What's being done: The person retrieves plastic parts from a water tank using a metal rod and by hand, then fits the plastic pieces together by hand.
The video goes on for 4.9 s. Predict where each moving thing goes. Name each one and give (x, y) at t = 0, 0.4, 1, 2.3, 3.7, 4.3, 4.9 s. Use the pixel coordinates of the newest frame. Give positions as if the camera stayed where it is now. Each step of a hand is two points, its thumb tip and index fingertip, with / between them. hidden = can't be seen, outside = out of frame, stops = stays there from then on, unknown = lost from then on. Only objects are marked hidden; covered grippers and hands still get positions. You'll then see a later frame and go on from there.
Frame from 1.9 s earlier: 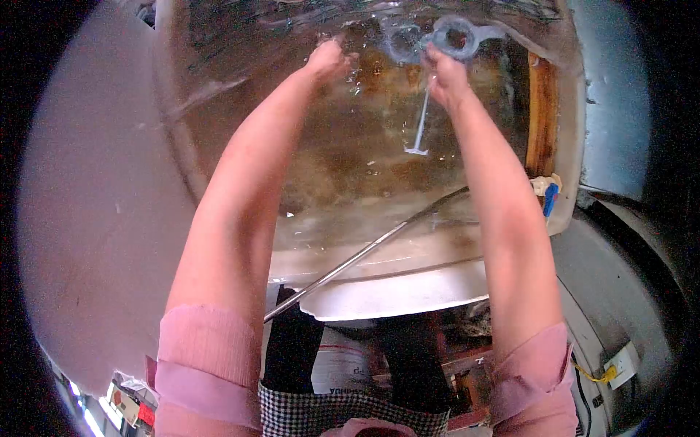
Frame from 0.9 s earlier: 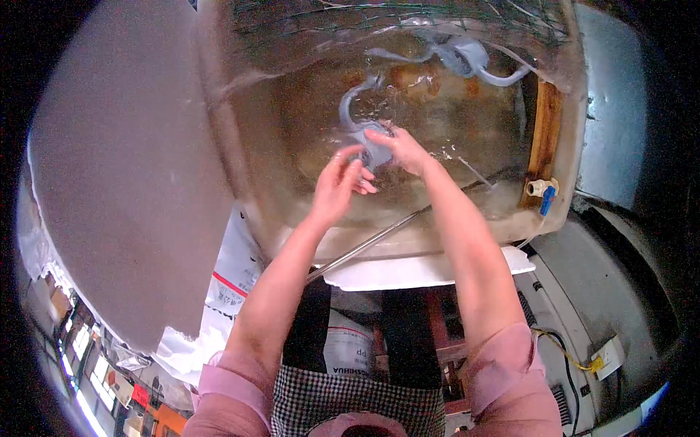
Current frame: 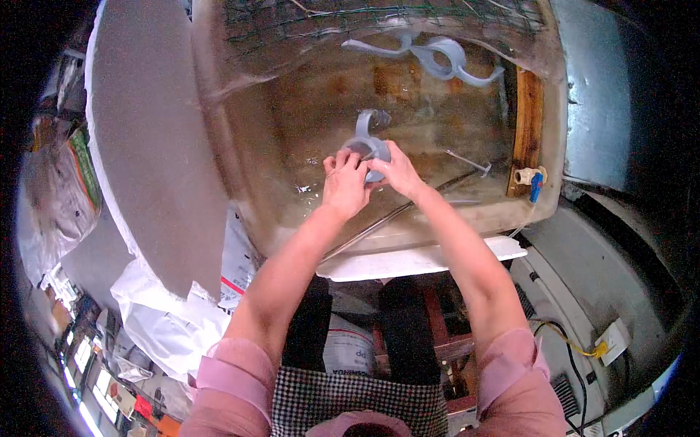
long metal rod: (385, 221) (385, 221) (385, 221) (385, 221) (412, 217) (315, 191) (305, 167)
grey plastic ring part with curved arms: (443, 59) (443, 59) (408, 43) hidden hidden hidden hidden
grey plastic ring part with curved arms: (366, 155) (360, 176) (385, 62) hidden hidden hidden hidden
thin T-shaped plastic sprue: (469, 162) (469, 162) hidden hidden (489, 195) (475, 192) (479, 208)
thin T-shaped plastic sprue: hidden hidden (371, 161) (402, 176) hidden (347, 207) (347, 207)
left hand: (373, 185)/(366, 162) (369, 209)/(359, 186) (393, 84)/(386, 67) (413, 187)/(407, 187) (322, 290)/(305, 289) (286, 300)/(279, 304) (290, 225)/(283, 234)
right hand: (368, 161)/(374, 148) (435, 115)/(459, 103) (410, 69)/(420, 67) (457, 186)/(470, 178) (487, 168)/(476, 182) (465, 176)/(461, 181) (470, 192)/(465, 195)

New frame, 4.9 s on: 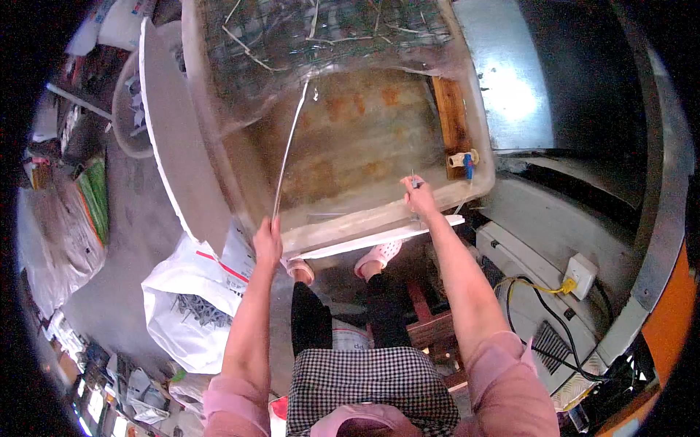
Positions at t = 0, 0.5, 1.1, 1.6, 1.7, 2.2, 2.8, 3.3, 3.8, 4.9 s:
long metal rod: (282, 177) (348, 165) (329, 147) (313, 160) (315, 163) (318, 137) (284, 200) (285, 245) (274, 226) (270, 192)
thin T-shaped plastic sprue: (416, 190) (423, 179) (423, 177) (429, 177) (427, 177) (416, 177) (405, 182) (380, 214) (389, 213) (392, 211)
left hand: (277, 218)/(274, 227) (319, 218)/(309, 224) (328, 168)/(321, 180) (307, 207)/(300, 219) (306, 213)/(298, 224) (322, 148)/(315, 160) (288, 256)/(287, 261) (299, 339)/(303, 349) (283, 288)/(286, 291) (280, 251)/(278, 253)
right hand: (404, 179)/(402, 182) (417, 163)/(412, 166) (414, 161)/(411, 164) (419, 168)/(415, 172) (418, 169)/(414, 173) (404, 168)/(401, 172) (389, 177)/(390, 181) (367, 214)/(370, 213) (377, 213)/(380, 211) (381, 207)/(384, 208)

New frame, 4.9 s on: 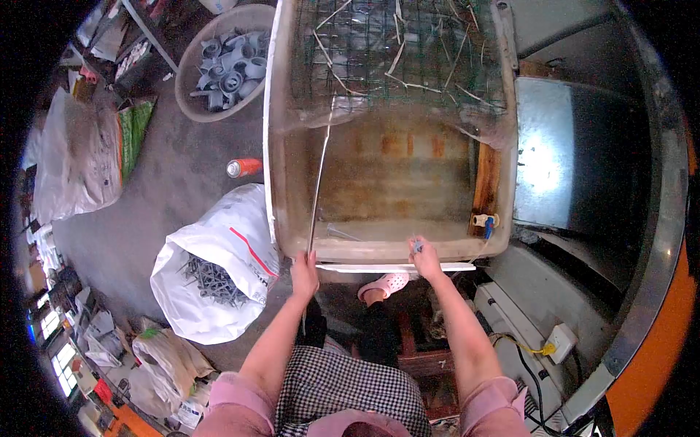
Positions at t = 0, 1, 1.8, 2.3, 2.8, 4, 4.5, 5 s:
long metal rod: (316, 199) (331, 194) (313, 207) (279, 261) (288, 190) (319, 166) stops
thin T-shaped plastic sprue: (418, 248) (421, 240) (414, 247) (422, 264) (431, 289) hidden hidden hidden
left hand: (313, 253)/(309, 254) (332, 203)/(326, 208) (308, 254)/(304, 258) (263, 351)/(260, 352) (294, 268)/(278, 258) (195, 366)/(195, 363) (192, 349)/(194, 346) (302, 330)/(299, 323)
right hand: (410, 243)/(411, 244) (413, 235)/(414, 237) (408, 245)/(407, 243) (419, 244)/(416, 240) (433, 258)/(431, 259) (228, 351)/(233, 340) (384, 355)/(396, 345) (405, 244)/(425, 225)

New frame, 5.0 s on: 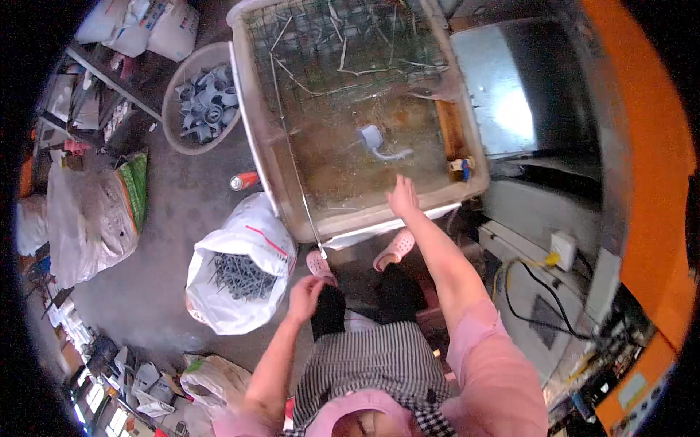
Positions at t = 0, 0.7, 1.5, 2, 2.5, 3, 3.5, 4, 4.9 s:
grey plastic ring part with curved arms: (372, 138) (358, 144) (369, 152) (385, 151) (398, 157) (379, 145) (341, 101) hidden hidden
thin T-shaped plastic sprue: (337, 205) (337, 205) (337, 205) (337, 205) (337, 205) (337, 205) (337, 205) (345, 207) (371, 215)
thin T-shaped plastic sprue: hidden (344, 153) hidden hidden (328, 197) (329, 235) (320, 240) (316, 240) (262, 310)
left hand: (321, 284)/(318, 280) (346, 202)/(342, 189) (372, 176)/(367, 168) (385, 180)/(385, 162) (344, 201)/(345, 197) (327, 236)/(329, 231) (319, 243)/(318, 237) (317, 244)/(314, 236) (263, 302)/(264, 301)
right hand: (387, 194)/(400, 175) (365, 149)/(377, 135) (372, 171)/(381, 156) (386, 169)/(397, 155) (404, 165)/(416, 154) (388, 159)/(388, 159) (341, 113)/(347, 104) (332, 208)/(335, 202) (364, 211)/(364, 212)

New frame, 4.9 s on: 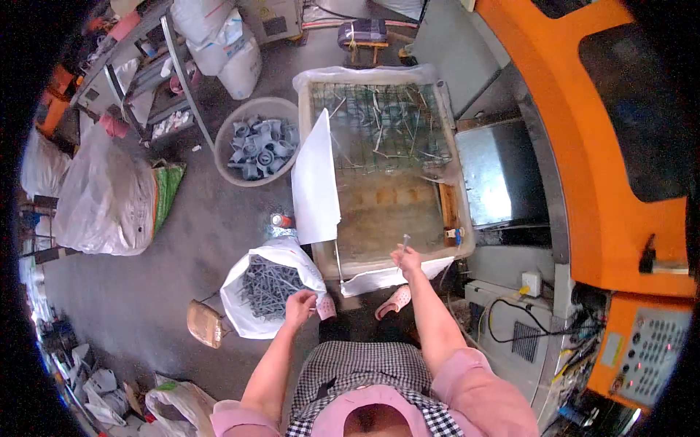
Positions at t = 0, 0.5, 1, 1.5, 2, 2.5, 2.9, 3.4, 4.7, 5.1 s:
thin T-shaped plastic sprue: (405, 244) (301, 300) (295, 297) (291, 295) hidden hidden hidden hidden hidden hidden
left hand: (315, 297)/(315, 298) (310, 322)/(309, 317) (247, 373)/(241, 364) (240, 413)/(238, 413) (174, 398)/(177, 398) (170, 392)/(172, 393) (159, 365)/(161, 366) (141, 342)/(142, 342) (118, 214)/(119, 213) (78, 203)/(77, 208)
right hand: (398, 243)/(396, 245) (298, 293)/(296, 298) (396, 269)/(403, 270) (287, 293)/(296, 285) (287, 313)/(292, 314) (212, 278)/(217, 277) (230, 267)/(237, 268) (228, 261)/(228, 253) (213, 151)/(217, 148) (123, 145)/(125, 139)

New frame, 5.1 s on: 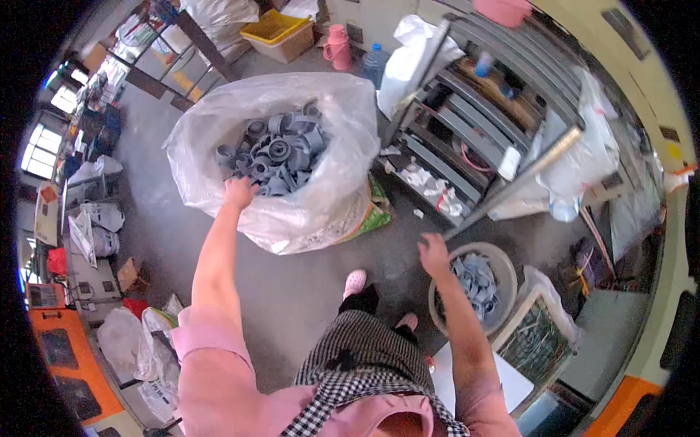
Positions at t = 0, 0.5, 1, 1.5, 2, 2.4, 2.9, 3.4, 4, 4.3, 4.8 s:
large plastic-lined sack of grey parts: (279, 162) (286, 177) (291, 171) (295, 172) (300, 170) stops
grey plastic ring part with curved arms: hidden hidden hidden hidden hidden (461, 294) (478, 283) (481, 279) (474, 294) (480, 309) (485, 310)
grey plastic ring part with curved arms: hidden hidden hidden hidden hidden (482, 317) (478, 310) (486, 309) (488, 309) (521, 349) hidden
left hand: (259, 189)/(249, 184) (282, 259)/(272, 245) (272, 242)/(265, 237) (272, 239)/(265, 234) (441, 291)/(444, 287) (456, 309)/(460, 293) (475, 284)/(467, 288) (482, 290)/(483, 288) (478, 303)/(476, 302) (479, 313)/(474, 316) (477, 320)/(477, 315)
right hand: (419, 246)/(424, 236) (355, 201)/(347, 192) (395, 230)/(388, 222) (472, 311)/(474, 312) (453, 314)/(459, 315) (472, 310)/(469, 311) (472, 296)/(467, 298) (479, 305)/(474, 302) (480, 310)/(481, 308) (507, 351)/(506, 351) (529, 384)/(533, 387)

